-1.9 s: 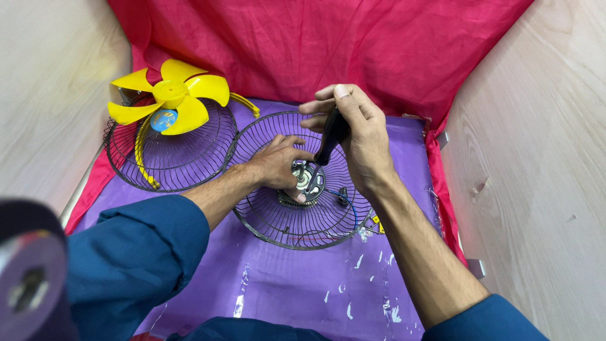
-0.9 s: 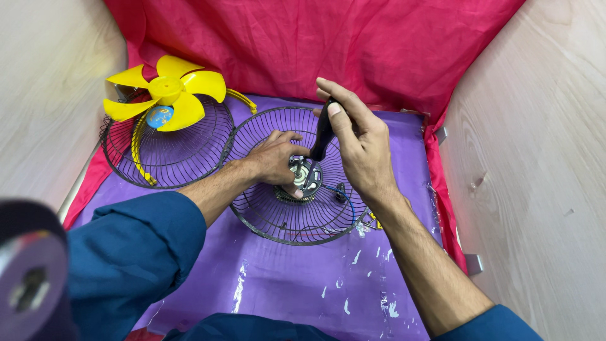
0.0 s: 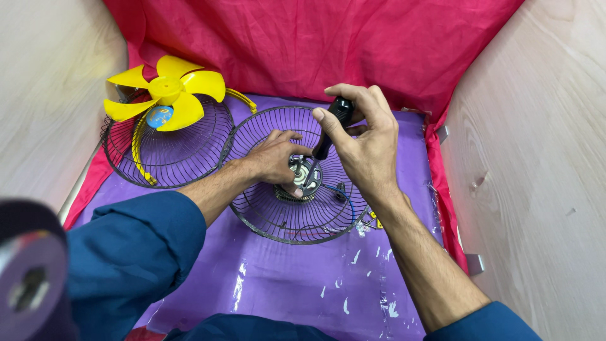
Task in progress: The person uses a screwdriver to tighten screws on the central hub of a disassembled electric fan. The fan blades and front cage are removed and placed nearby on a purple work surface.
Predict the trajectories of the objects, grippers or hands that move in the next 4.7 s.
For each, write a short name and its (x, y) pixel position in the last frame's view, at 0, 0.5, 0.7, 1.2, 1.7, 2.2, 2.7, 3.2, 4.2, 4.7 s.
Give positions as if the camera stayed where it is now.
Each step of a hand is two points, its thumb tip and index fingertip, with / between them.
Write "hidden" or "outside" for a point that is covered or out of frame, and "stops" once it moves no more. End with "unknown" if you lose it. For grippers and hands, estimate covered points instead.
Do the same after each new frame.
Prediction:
black-handled screwdriver: (324, 143) (311, 144) (313, 143) (318, 142) (318, 142) (323, 141) (322, 144) (324, 150) (313, 157) (307, 165)
right hand: (318, 112)/(329, 90) (303, 117)/(303, 90) (305, 114)/(309, 89) (320, 117)/(323, 85) (315, 114)/(321, 93) (317, 114)/(334, 85) (317, 109)/(334, 94) (328, 81)/(317, 115) (299, 97)/(281, 126) (312, 95)/(313, 146)

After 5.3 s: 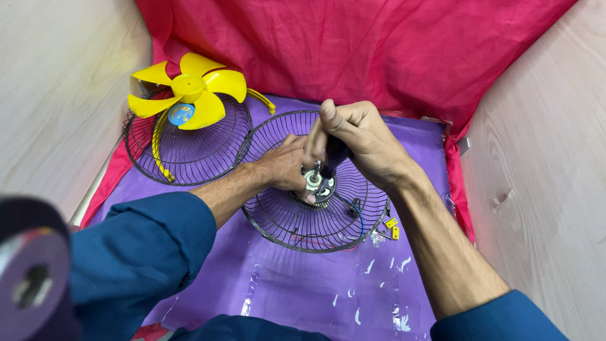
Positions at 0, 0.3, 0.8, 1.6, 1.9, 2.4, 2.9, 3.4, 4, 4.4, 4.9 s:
black-handled screwdriver: (331, 162) (327, 169) (329, 163) (326, 169) (322, 168) (372, 162) (387, 146) (454, 153) (428, 177) (415, 193) (398, 198)
left hand: (312, 205)/(329, 162) (307, 207)/(325, 169) (309, 207)/(320, 171) (307, 208)/(321, 169) (306, 207)/(322, 168) (307, 208)/(327, 158) (310, 207)/(321, 145) (314, 205)/(320, 148) (312, 207)/(318, 147) stops
right hand: (327, 100)/(319, 146) (333, 91)/(341, 150) (331, 85)/(323, 142) (337, 95)/(335, 145) (347, 89)/(333, 141) (414, 89)/(402, 127) (417, 98)/(431, 97) (494, 76)/(501, 86) (419, 144)/(431, 125) (401, 169)/(416, 140) (397, 187)/(397, 177)

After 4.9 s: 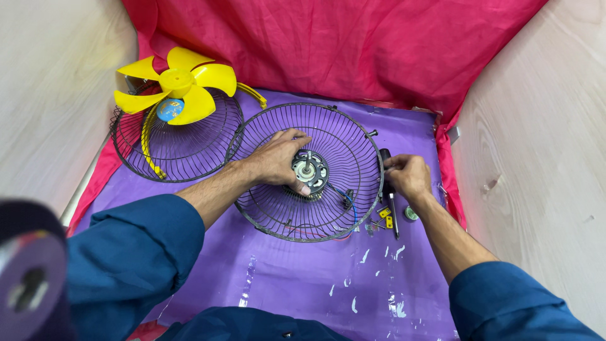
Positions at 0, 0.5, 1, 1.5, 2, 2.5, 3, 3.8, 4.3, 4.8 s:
black-handled screwdriver: (388, 186) (401, 187) stops
wire fan cage with motor hub: (307, 172) (307, 172) (308, 172) (305, 171) (307, 175) (317, 173) (314, 160) (311, 159) (313, 163) (314, 165)
small metal screw: hidden hidden hidden hidden (411, 139) (399, 136) (401, 136) (382, 148) (382, 165) (379, 177)
right hand: (389, 176)/(389, 166) (379, 209)/(388, 197) (378, 202)/(384, 195) (399, 173)/(396, 169) (415, 135)/(417, 128) (401, 139)/(403, 130) (400, 144)/(404, 134) (383, 156)/(385, 145) (384, 172)/(385, 163) (384, 183)/(384, 175)

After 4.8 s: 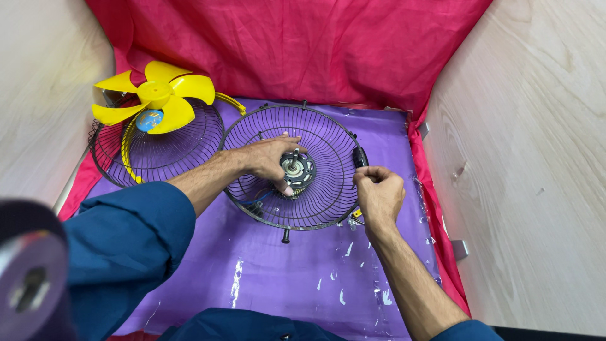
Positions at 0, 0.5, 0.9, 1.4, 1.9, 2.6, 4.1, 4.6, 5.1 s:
black-handled screwdriver: (361, 160) (361, 160) (361, 160) (361, 160) (361, 160) (361, 160) (361, 160) (357, 175) (370, 159)
small metal screw: (355, 174) (348, 163) (314, 165) (310, 165) (306, 169) (304, 171) hidden hidden hidden
left hand: (285, 197)/(304, 150) (294, 201)/(302, 149) (294, 200)/(302, 150) (294, 200)/(302, 150) (294, 200)/(302, 150) (294, 200)/(302, 150) (293, 199)/(302, 167) stops
right hand: (359, 179)/(359, 173) (351, 167)/(354, 160) (317, 166)/(318, 159) (314, 168)/(312, 159) (310, 173)/(313, 163) (307, 174)/(307, 161) (366, 128)/(370, 130) (355, 180)/(368, 167) (374, 161)/(385, 155)

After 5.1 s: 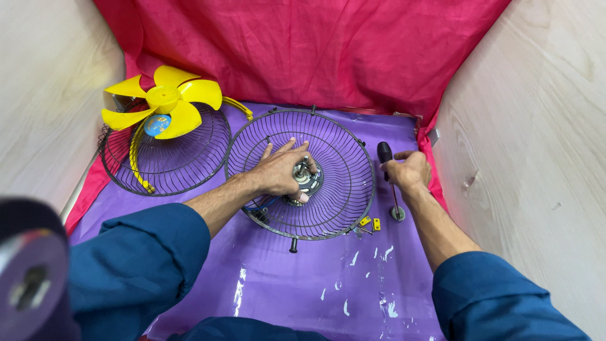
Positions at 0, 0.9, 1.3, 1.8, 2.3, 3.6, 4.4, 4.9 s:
black-handled screwdriver: (389, 173) (377, 129) (359, 129) (352, 129) (351, 130) (337, 136) stops
right hand: (385, 168)/(396, 161) (381, 122)/(435, 95) (360, 121)/(415, 70) (354, 122)/(403, 72) (352, 123)/(401, 72) (336, 118)/(359, 74) (335, 105)/(353, 77) (354, 103)/(361, 73)

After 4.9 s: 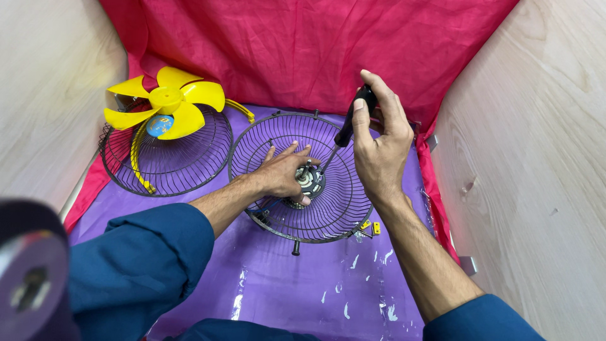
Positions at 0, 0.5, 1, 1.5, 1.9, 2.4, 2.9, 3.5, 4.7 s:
right hand: (358, 102)/(366, 72) (366, 98)/(370, 64) (348, 95)/(355, 76) (340, 99)/(353, 77) (357, 103)/(360, 68) (354, 94)/(353, 70) (348, 94)/(358, 71) (347, 93)/(360, 63) (357, 91)/(358, 67)

